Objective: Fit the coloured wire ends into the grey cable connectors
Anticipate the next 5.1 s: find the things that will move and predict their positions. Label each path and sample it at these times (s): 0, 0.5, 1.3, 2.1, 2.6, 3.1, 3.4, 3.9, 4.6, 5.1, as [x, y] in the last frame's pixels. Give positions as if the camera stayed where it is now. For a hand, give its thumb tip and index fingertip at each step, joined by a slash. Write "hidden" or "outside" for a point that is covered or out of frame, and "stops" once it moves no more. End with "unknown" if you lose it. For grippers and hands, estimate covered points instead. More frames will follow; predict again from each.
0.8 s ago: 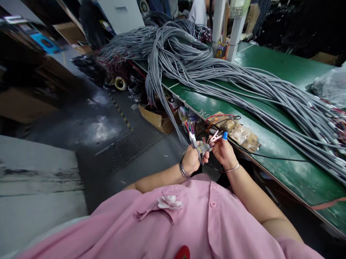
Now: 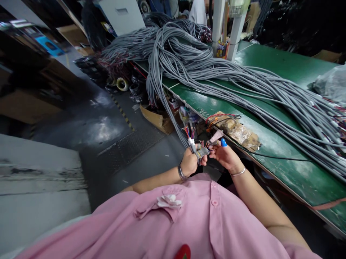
bunch of grey cables with coloured wire ends: [197, 149] [198, 152] [193, 147] [198, 146] [194, 145] [195, 144] [195, 144] [192, 147] [188, 149] [205, 161]
left hand: [207, 149]/[205, 154] [208, 153]/[206, 158] [204, 147]/[203, 150] [208, 146]/[206, 150] [204, 144]/[203, 148] [206, 142]/[205, 146] [206, 142]/[205, 147] [202, 146]/[201, 150] [198, 146]/[202, 150] [215, 167]/[213, 170]
right hand: [223, 142]/[213, 145] [209, 151]/[210, 152] [224, 137]/[215, 143] [226, 131]/[216, 137] [222, 133]/[216, 136] [225, 133]/[217, 137] [224, 131]/[218, 134] [228, 137]/[221, 141] [227, 148]/[223, 148] [208, 164]/[210, 161]

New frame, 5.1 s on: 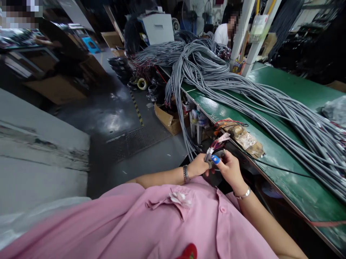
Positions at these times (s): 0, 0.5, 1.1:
left hand: [218, 165]/[215, 168] [215, 164]/[213, 171] [212, 154]/[217, 150]

